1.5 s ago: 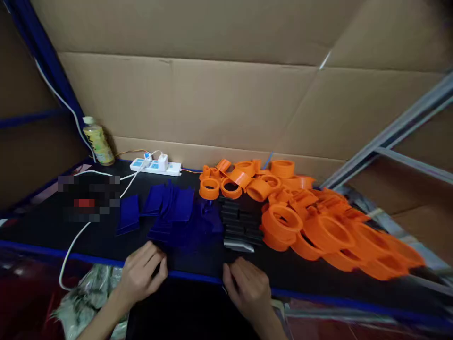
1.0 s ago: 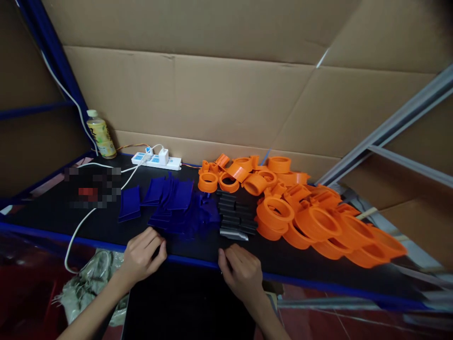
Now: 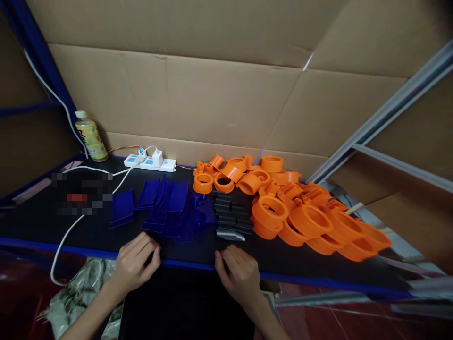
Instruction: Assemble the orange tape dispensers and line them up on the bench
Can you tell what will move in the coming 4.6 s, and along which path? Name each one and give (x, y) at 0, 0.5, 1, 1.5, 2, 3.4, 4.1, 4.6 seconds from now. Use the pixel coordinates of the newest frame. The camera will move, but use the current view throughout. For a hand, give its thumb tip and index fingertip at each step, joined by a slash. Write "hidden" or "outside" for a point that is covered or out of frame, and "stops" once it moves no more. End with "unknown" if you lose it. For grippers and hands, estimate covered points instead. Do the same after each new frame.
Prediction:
orange tape dispenser body: (203, 181) (203, 181) (203, 181) (203, 181) (200, 181) (196, 170) (191, 262) (195, 277)
left hand: (157, 247)/(159, 251) (156, 247)/(159, 251) (157, 247)/(159, 251) (156, 247)/(159, 251) (156, 247)/(159, 252) (140, 238)/(148, 244) (192, 223)/(197, 216) (197, 239)/(202, 230)
right hand: (219, 250)/(224, 267) (220, 250)/(223, 266) (220, 251)/(223, 267) (219, 252)/(223, 268) (200, 176)/(204, 173) (202, 185)/(201, 186) (241, 252)/(230, 239) (240, 239)/(229, 232)

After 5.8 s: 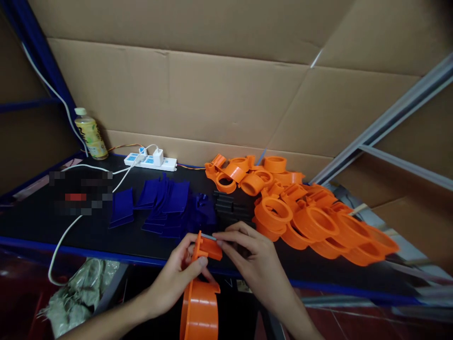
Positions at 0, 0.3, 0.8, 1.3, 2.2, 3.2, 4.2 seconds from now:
orange tape dispenser body: (200, 293) (195, 289) (195, 289) (195, 286) (200, 290) (196, 289) (184, 287)
serrated metal blade: (209, 237) (207, 231) (206, 231) (203, 228) (201, 230) (198, 228) (191, 227)
black roller: hidden hidden (225, 223) (226, 221) (202, 238) (198, 236) (191, 234)
left hand: (208, 253)/(210, 246) (199, 243)/(205, 240) (199, 241)/(204, 239) (196, 240)/(202, 237) (199, 246)/(201, 239) (198, 246)/(197, 235) (192, 239)/(194, 232)
right hand: (221, 239)/(211, 236) (235, 223)/(229, 212) (233, 222)/(224, 215) (235, 224)/(230, 216) (220, 247)/(204, 238) (216, 250)/(199, 243) (205, 210)/(204, 210)

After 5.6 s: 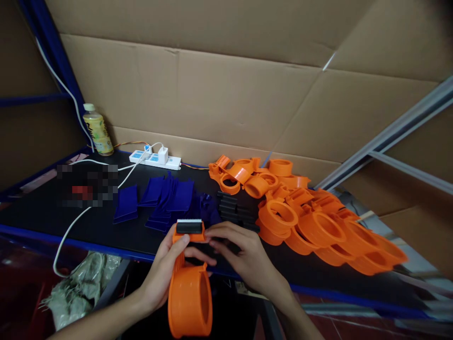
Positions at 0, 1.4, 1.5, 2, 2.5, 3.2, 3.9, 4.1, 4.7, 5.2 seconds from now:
orange tape dispenser body: (188, 283) (183, 284) (183, 283) (178, 280) (175, 282) (184, 290) (186, 282) (190, 269) (201, 261) (200, 260)
serrated metal blade: (189, 221) (182, 219) (182, 217) (180, 215) (181, 215) (194, 227) (196, 221) (201, 213) (212, 209) (212, 209)
black roller: (189, 228) (182, 226) (182, 224) (180, 222) (181, 222) (193, 235) (195, 228) (200, 219) (211, 215) (211, 215)
small blue side cap: hidden (221, 251) (217, 236) (207, 229) (203, 231) (208, 239) (209, 234) (213, 225) (224, 223) (222, 225)
left hand: (191, 232)/(196, 226) (183, 231)/(197, 226) (183, 229)/(192, 221) (180, 227)/(184, 218) (179, 226)/(189, 222) (195, 240)/(197, 233) (196, 229)/(198, 228) (204, 222)/(203, 220) (217, 217)/(211, 216) (218, 219)/(210, 217)
right hand: (214, 237)/(206, 234) (223, 236)/(219, 235) (220, 226)/(217, 223) (215, 238)/(204, 215) (221, 242)/(201, 224) (205, 252)/(207, 225) (206, 245)/(208, 217) (212, 237)/(213, 210) (220, 230)/(221, 206) (221, 231)/(222, 206)

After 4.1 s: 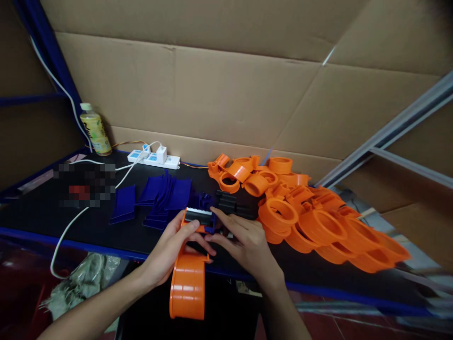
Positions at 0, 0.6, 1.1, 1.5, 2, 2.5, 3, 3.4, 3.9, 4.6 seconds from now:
orange tape dispenser body: (188, 269) (199, 261) (198, 260) (194, 267) (198, 268) (204, 273) (207, 273) (206, 274) (220, 276) (205, 266)
serrated metal blade: (199, 212) (210, 207) (210, 208) (214, 210) (215, 211) (213, 213) (215, 217) (212, 215) (220, 211) hidden
black roller: (198, 218) (209, 214) (209, 214) (212, 218) (214, 219) (212, 220) (214, 225) (211, 223) (220, 220) (209, 215)
small blue side cap: (212, 224) (222, 221) (221, 224) (225, 228) (226, 229) (227, 230) (231, 235) (228, 233) (236, 229) (219, 218)
left hand: (202, 221)/(201, 219) (215, 215)/(210, 215) (216, 218)/(208, 216) (220, 226)/(213, 218) (221, 225)/(216, 220) (222, 228)/(216, 219) (225, 232)/(220, 220) (222, 230)/(217, 219) (219, 240)/(227, 212) (210, 232)/(210, 206)
right hand: (211, 236)/(212, 208) (219, 229)/(220, 205) (220, 230)/(220, 205) (222, 235)/(223, 212) (224, 236)/(225, 212) (227, 236)/(227, 211) (234, 238)/(230, 213) (230, 236)/(228, 212) (232, 234)/(235, 209) (211, 276)/(208, 263)

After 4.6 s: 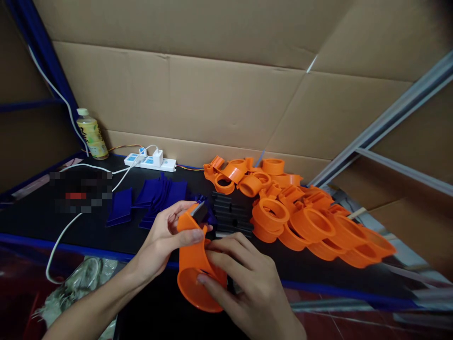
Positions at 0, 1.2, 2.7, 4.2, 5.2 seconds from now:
orange tape dispenser body: (197, 262) (143, 206) (165, 217) (166, 217) (169, 233)
serrated metal blade: hidden hidden hidden (147, 194) (148, 232)
small blue side cap: (211, 216) (125, 169) (142, 188) (150, 218) (158, 265)
blue plastic flap: hidden (179, 194) (180, 192) (189, 210) (193, 235)
left hand: (202, 229)/(202, 205) (126, 163)/(159, 170) (156, 185)/(159, 174) (169, 215)/(163, 189) (181, 281)/(176, 204)
right hand: (203, 271)/(200, 259) (183, 188)/(189, 197) (178, 209)/(179, 185) (186, 220)/(193, 195) (193, 211)/(192, 207)

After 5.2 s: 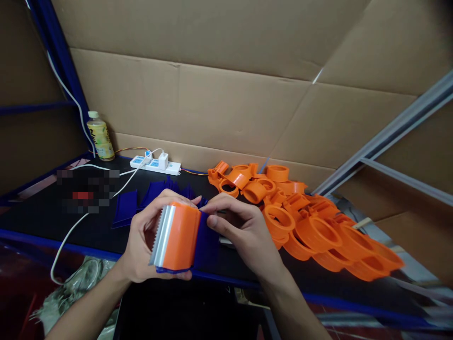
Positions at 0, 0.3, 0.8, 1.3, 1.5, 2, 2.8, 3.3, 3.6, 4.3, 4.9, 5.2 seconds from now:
orange tape dispenser body: (181, 238) (184, 259) (188, 276) (168, 226) (175, 198) (190, 171) (191, 178) stops
serrated metal blade: (162, 236) (162, 260) (169, 275) (131, 179) hidden hidden hidden hidden hidden hidden hidden hidden
small blue side cap: (172, 270) (172, 302) (174, 322) (137, 199) (154, 163) (183, 155) (183, 163) (182, 168) stops
blue plastic flap: (206, 241) (209, 252) (212, 264) (179, 205) (185, 177) (194, 159) (193, 167) (193, 171) stops
orange tape dispenser body: (239, 177) (239, 177) (239, 177) (239, 177) (239, 177) (239, 177) (239, 177) (239, 177) (239, 177) (233, 176) (176, 187) (162, 225)
left hand: (194, 287)/(189, 210) (198, 294)/(187, 218) (193, 306)/(197, 234) (151, 198)/(158, 184) (152, 180)/(157, 173) (149, 183)/(159, 168) (141, 178)/(162, 178) (145, 179)/(165, 181) (143, 178)/(164, 181) (153, 181)/(172, 185) (160, 181)/(173, 170) (153, 182)/(171, 176)
right hand: (205, 217)/(203, 213) (209, 230)/(210, 224) (210, 240)/(211, 234) (192, 244)/(188, 208) (198, 186)/(191, 174) (200, 165)/(202, 165) unknown

